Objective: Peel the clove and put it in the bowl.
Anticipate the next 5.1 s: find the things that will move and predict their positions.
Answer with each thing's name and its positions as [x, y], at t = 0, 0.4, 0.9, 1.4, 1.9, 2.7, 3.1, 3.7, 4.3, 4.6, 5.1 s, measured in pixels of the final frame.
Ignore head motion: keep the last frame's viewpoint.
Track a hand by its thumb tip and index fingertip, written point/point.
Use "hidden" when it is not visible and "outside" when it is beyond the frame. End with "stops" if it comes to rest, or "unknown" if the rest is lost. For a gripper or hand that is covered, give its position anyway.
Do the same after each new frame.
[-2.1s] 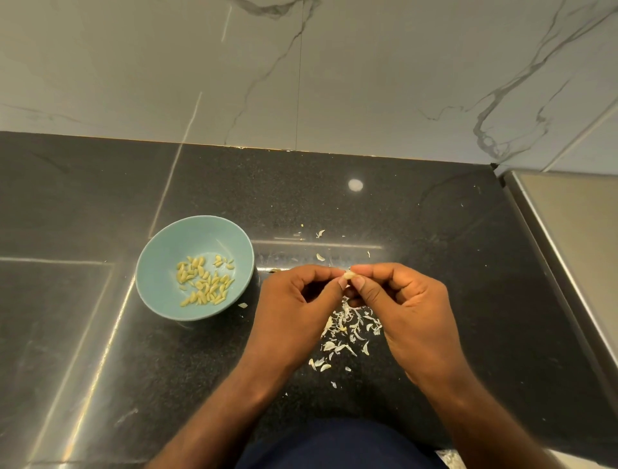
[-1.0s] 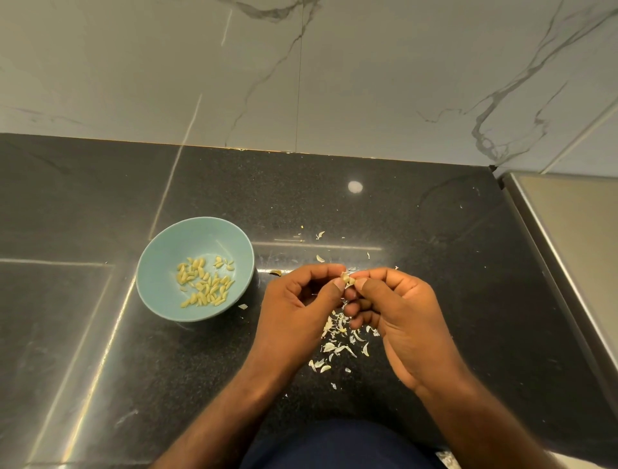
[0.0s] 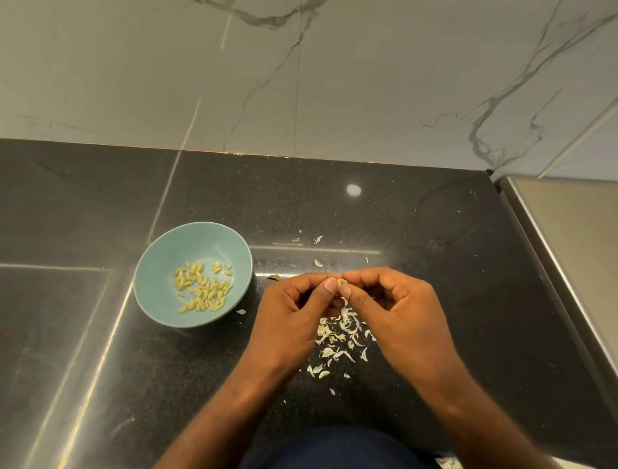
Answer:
garlic clove: [341, 282] [334, 283] [342, 281] [342, 283] [347, 281] [340, 284] [342, 292] [332, 291] [295, 291] hidden hidden
left hand: [332, 282]/[346, 278] [327, 280]/[336, 272] [339, 286]/[342, 278] [335, 285]/[343, 281] [342, 288]/[348, 280] [332, 294]/[337, 275] [347, 295]/[351, 291] [338, 297]/[336, 301] [295, 314]/[303, 312] [282, 321]/[288, 328] [276, 327]/[239, 301]
right hand: [341, 288]/[340, 277] [359, 286]/[347, 277] [342, 287]/[339, 284] [342, 284]/[340, 286] [342, 284]/[344, 287] [348, 290]/[349, 273] [347, 293]/[341, 285] [343, 294]/[330, 286] [299, 286]/[294, 286] [247, 270]/[235, 260] [285, 281]/[276, 280]

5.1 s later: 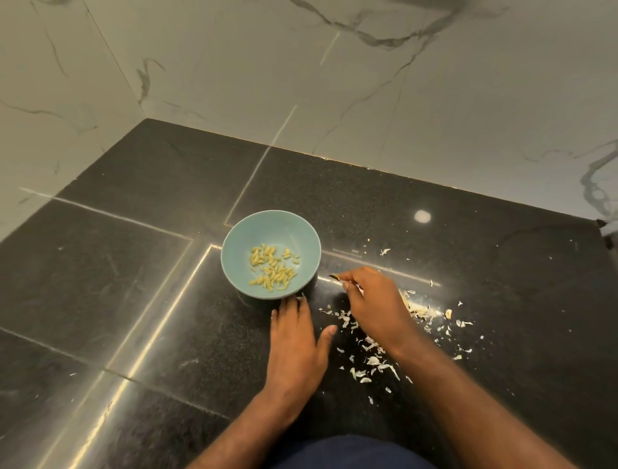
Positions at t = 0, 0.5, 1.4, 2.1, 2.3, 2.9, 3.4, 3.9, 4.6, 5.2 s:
small garlic clove: hidden hidden hidden hidden hidden hidden hidden [398, 340] [386, 346] [396, 324]
left hand: [330, 321]/[301, 288] [327, 328]/[323, 312] [350, 301]/[351, 310] [359, 322]/[354, 302] [345, 320]/[351, 315] [356, 332]/[357, 326] [354, 325]/[355, 322] [360, 330]/[360, 318] [388, 338]/[388, 347] [367, 320]/[377, 312]
right hand: [347, 281]/[339, 278] [336, 274]/[330, 270] [359, 266]/[360, 271] [378, 300]/[374, 303] [440, 300]/[436, 293] [394, 320]/[392, 318] [433, 311]/[424, 308] [403, 334]/[403, 335] [388, 353]/[389, 328] [398, 329]/[398, 325]

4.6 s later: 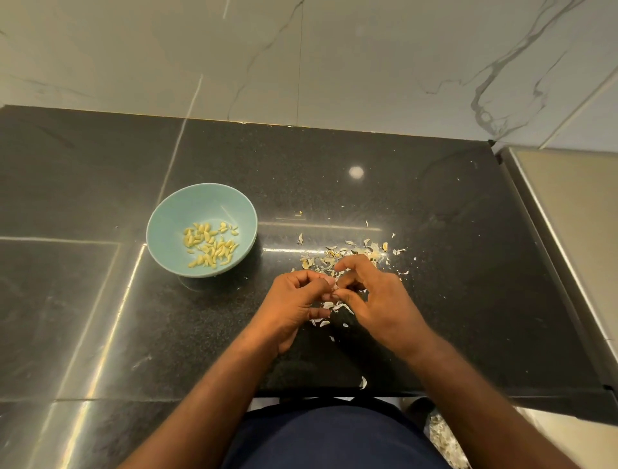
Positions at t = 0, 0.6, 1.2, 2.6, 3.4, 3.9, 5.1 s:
small garlic clove: [334, 286] [339, 264] [343, 285] hidden [335, 276] [339, 275] [333, 276]
left hand: [334, 279]/[336, 286] [314, 268]/[321, 258] [339, 281]/[343, 287] [321, 288]/[331, 282] [332, 280]/[337, 282] [335, 276]/[341, 280] [327, 277]/[333, 280]
right hand: [338, 292]/[333, 269] [342, 268]/[341, 264] [349, 283]/[346, 283] [367, 296]/[361, 303] [340, 278]/[333, 269] [346, 276]/[337, 269] [340, 277]/[333, 270]

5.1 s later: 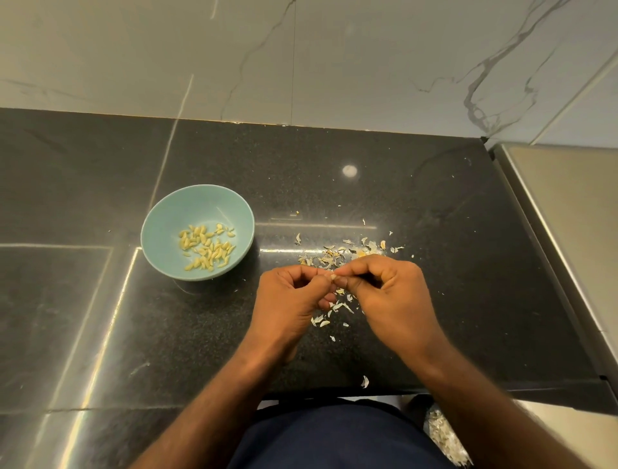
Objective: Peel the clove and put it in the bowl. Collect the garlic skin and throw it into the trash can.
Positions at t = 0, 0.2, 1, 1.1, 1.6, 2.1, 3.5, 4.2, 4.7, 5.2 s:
small garlic clove: [333, 277] [330, 272] [336, 267] [337, 265] [339, 262] [337, 258] [313, 257] hidden hidden hidden
left hand: [327, 277]/[333, 281] [326, 272]/[334, 274] [317, 256]/[325, 250] [332, 257]/[333, 250] [336, 259]/[345, 255] [332, 255]/[342, 255] [307, 259]/[315, 253] [303, 281]/[301, 281] [302, 272]/[291, 283] [324, 271]/[315, 254]
right hand: [341, 277]/[333, 270] [333, 277]/[327, 262] [341, 267]/[331, 263] [344, 266]/[332, 262] [339, 262]/[348, 244] [337, 258]/[359, 245] [363, 257]/[358, 243] [344, 268]/[346, 264] [296, 227]/[290, 225] [294, 223]/[295, 227]

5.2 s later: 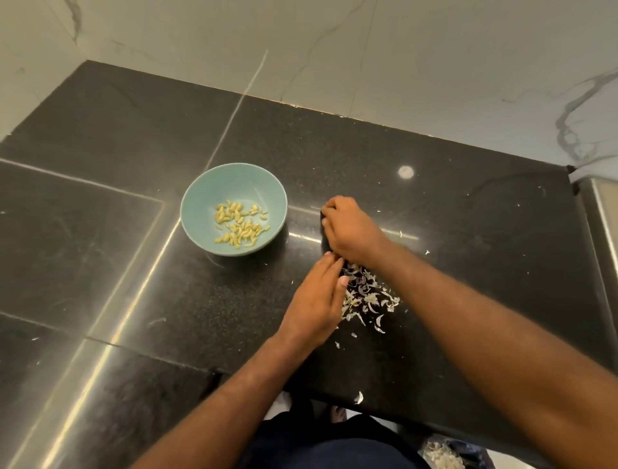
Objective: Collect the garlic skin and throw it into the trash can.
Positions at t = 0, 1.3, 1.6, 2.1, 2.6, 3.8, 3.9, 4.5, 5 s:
pile of garlic skins: [365, 292] [369, 306] [362, 296] [332, 287] [331, 269] [344, 270] [332, 275] [305, 273] [269, 277]
left hand: [344, 275]/[340, 256] [296, 301]/[290, 274] [332, 283]/[316, 259] [323, 251]/[319, 235] [318, 243]/[328, 235] [336, 257]/[359, 261] [351, 258]/[364, 253] [316, 257]/[327, 249] [279, 253]/[291, 246]
right hand: [327, 219]/[328, 223] [346, 399]/[356, 313] [351, 275]/[363, 236] [323, 283]/[328, 275] [334, 255]/[348, 278] [328, 257]/[334, 268] [342, 262]/[333, 263] [407, 309]/[431, 293] [347, 245]/[349, 231]

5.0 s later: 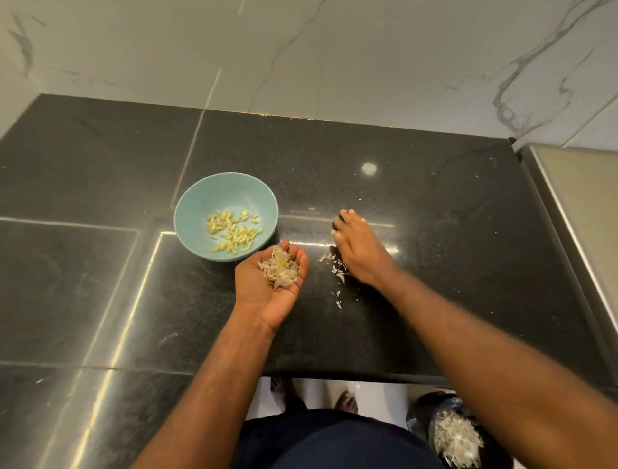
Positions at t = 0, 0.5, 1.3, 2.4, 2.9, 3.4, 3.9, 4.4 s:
pile of garlic skins: [279, 268] [296, 273] [332, 257] [339, 258] [352, 262] [341, 262] [315, 281] [295, 293]
left hand: [280, 248]/[291, 239] [296, 252]/[309, 245] [336, 238]/[348, 230] [343, 241]/[354, 233] [353, 242]/[366, 237] [335, 240]/[355, 234] [304, 256]/[321, 249] [285, 268]/[301, 260]
right hand: [338, 233]/[337, 222] [320, 271]/[314, 252] [348, 277]/[341, 264] [374, 282]/[408, 260] [389, 266]/[399, 241] [364, 276]/[369, 239] [338, 248]/[344, 218] [321, 301]/[309, 264]

